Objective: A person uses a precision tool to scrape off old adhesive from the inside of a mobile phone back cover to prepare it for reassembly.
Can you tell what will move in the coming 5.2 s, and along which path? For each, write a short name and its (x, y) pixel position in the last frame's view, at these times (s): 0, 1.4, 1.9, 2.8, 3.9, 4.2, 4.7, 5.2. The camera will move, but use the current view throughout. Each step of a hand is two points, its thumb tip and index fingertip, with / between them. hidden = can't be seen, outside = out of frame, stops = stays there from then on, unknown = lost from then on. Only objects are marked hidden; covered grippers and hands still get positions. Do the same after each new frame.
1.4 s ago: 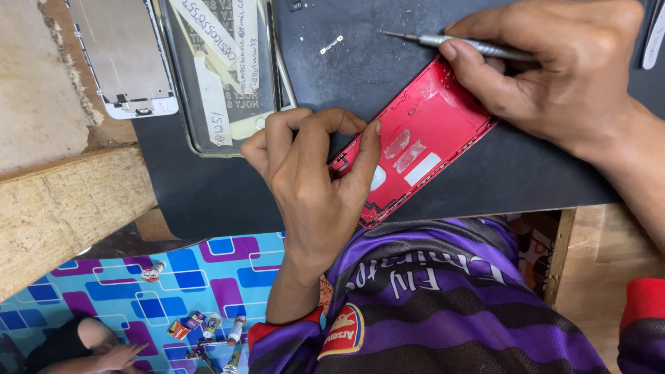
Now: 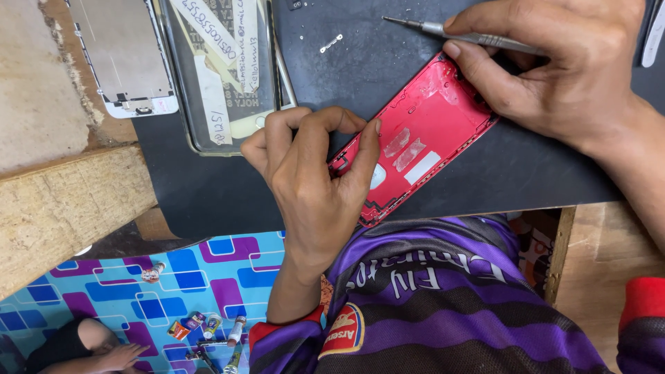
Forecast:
red phone back cover: (414, 140) (429, 131) stops
silver precision screwdriver: (465, 36) (458, 150) (453, 147) (450, 149) (447, 145) (447, 145) (449, 141) (486, 114)
left hand: (372, 124)/(359, 123) (385, 121)/(382, 111) stops
right hand: (458, 34)/(459, 28) (451, 153)/(466, 138) (447, 152)/(459, 137) (441, 152)/(454, 139) (432, 142)/(455, 129) (433, 138)/(455, 132) (437, 133)/(456, 129) (466, 114)/(482, 100)

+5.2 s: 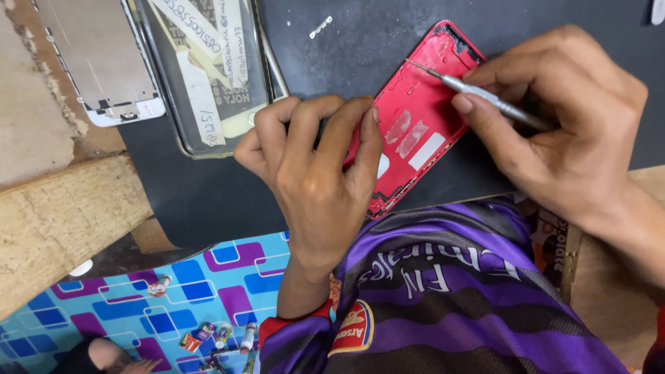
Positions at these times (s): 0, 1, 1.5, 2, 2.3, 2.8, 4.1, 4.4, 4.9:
silver precision screwdriver: (480, 96) (430, 34) (440, 32) (439, 34) (440, 34) (449, 146) (430, 138) stops
left hand: (376, 111)/(370, 103) (370, 114)/(363, 99) (370, 114)/(364, 101) (370, 115)/(364, 103) (370, 114)/(364, 102) (366, 128)/(362, 108) (367, 127)/(362, 115) stops
right hand: (459, 98)/(474, 81) (413, 39)/(418, 20) (422, 24)/(429, 17) (421, 27)/(431, 19) (425, 31)/(433, 22) (439, 146)/(449, 130) (420, 145)/(428, 134) (421, 144)/(432, 129) (423, 133)/(439, 129)

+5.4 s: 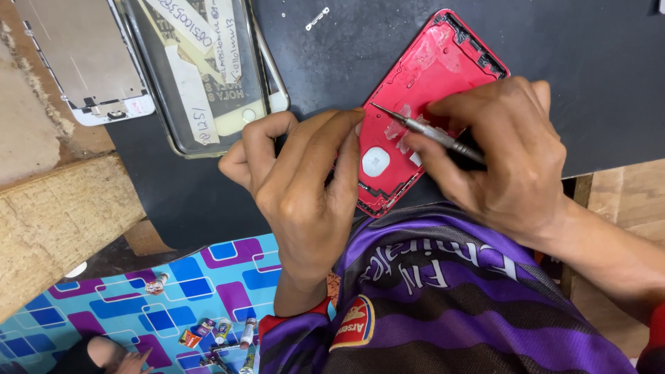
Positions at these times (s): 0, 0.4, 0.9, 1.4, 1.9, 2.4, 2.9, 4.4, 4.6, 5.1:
red phone back cover: (416, 112) (416, 112) (415, 113) (416, 112) (409, 117) (394, 129) (393, 127) (390, 125) (389, 123) (383, 128)
silver precision screwdriver: (433, 133) (434, 132) (432, 133) (434, 129) (488, 45) outside outside outside outside (429, 10)
left hand: (360, 124)/(363, 112) (359, 124)/(362, 114) (359, 124)/(361, 114) (361, 125)/(360, 113) (357, 129)/(350, 109) (339, 129)/(340, 115) (340, 127)/(338, 118) (342, 125)/(338, 114) (345, 126)/(338, 111) (375, 116)/(361, 74)
right hand: (412, 127)/(437, 122) (411, 128)/(434, 122) (410, 127)/(437, 122) (410, 124)/(434, 123) (469, 47)/(486, 29) outside (342, 1)/outside (310, 7)/outside outside (440, 42)/(424, 22)

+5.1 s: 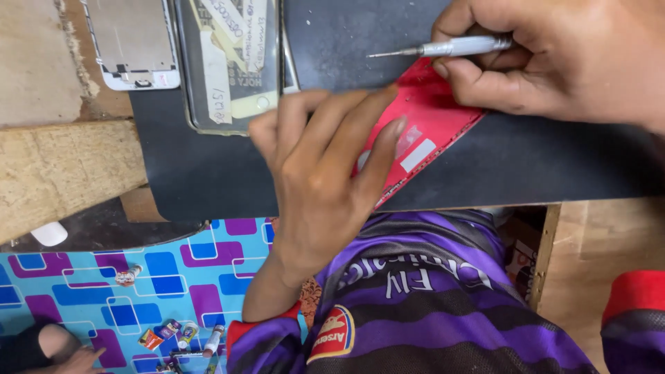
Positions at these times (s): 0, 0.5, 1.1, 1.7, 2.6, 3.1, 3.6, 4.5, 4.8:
red phone back cover: (409, 133) (421, 125) (417, 124) (413, 129) (420, 124) (412, 127) (414, 128) (418, 135) (419, 132)
silver precision screwdriver: (447, 48) (465, 24) (448, 34) (439, 44) (439, 36) (438, 31) (431, 42) (431, 34) (428, 41)
left hand: (403, 122)/(397, 87) (443, 65)/(448, 59) (409, 65)/(423, 34) (421, 76)/(425, 55) (423, 64)/(424, 43) (426, 62)/(425, 43) (424, 64)/(422, 52) (410, 68)/(355, 27) (413, 67)/(350, 21)
right hand: (454, 74)/(442, 56) (463, 68)/(457, 51) (452, 70)/(452, 60) (446, 74)/(430, 58) (456, 47)/(495, 77) (435, 67)/(467, 68) (430, 61)/(430, 45) (436, 47)/(422, 26) (426, 51)/(418, 33)

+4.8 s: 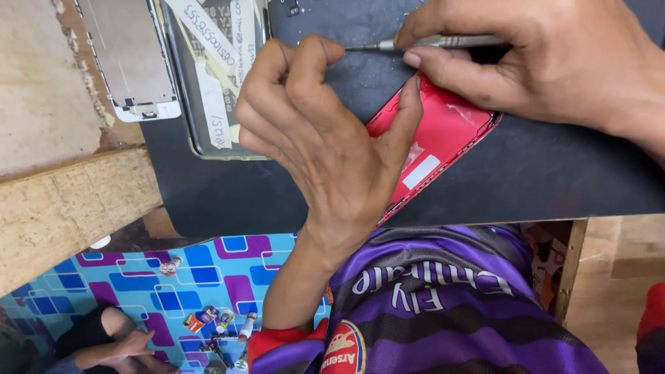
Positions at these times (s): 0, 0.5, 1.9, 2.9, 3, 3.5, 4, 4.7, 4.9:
silver precision screwdriver: (428, 43) (429, 42) (450, 33) (485, 113) (485, 112) (484, 111) (482, 111) stops
left hand: (410, 74)/(329, 39) (412, 78)/(334, 41) (419, 77)/(340, 40) (417, 88)/(406, 85) (416, 87)/(406, 87) (418, 90)/(406, 88) (423, 87)/(417, 78) stops
right hand: (427, 53)/(417, 34) (424, 54)/(416, 41) (446, 23)/(471, 24) (477, 115)/(490, 99) (474, 116)/(488, 99) (473, 115)/(486, 98) (474, 108)/(486, 99) (465, 105)/(480, 96) (462, 107)/(486, 93)

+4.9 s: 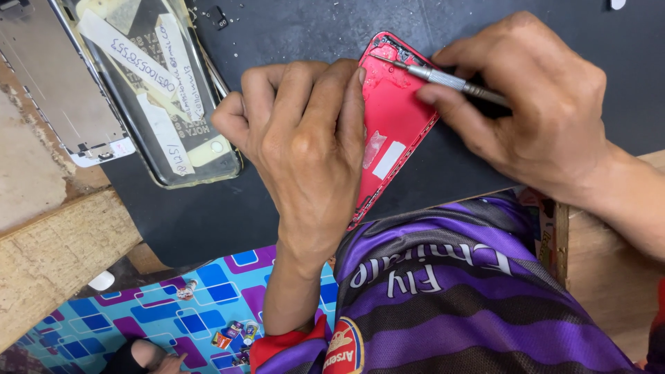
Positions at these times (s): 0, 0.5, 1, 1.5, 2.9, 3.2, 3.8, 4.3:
silver precision screwdriver: (444, 79) (446, 78) (446, 80) (447, 76) (447, 53) (466, 55) (452, 66) (449, 61)
left hand: (365, 70)/(358, 59) (365, 73)/(359, 62) (366, 72)/(358, 64) (365, 69)/(357, 61) (342, 89)/(339, 63) (335, 124)/(320, 98) (343, 134)/(323, 108) (341, 132)/(325, 108)
right hand: (427, 82)/(447, 62) (430, 78)/(453, 60) (431, 73)/(458, 69) (427, 71)/(458, 62) (432, 46)/(455, 41) (447, 52)/(467, 42) (433, 62)/(446, 52) (435, 59)/(449, 47)

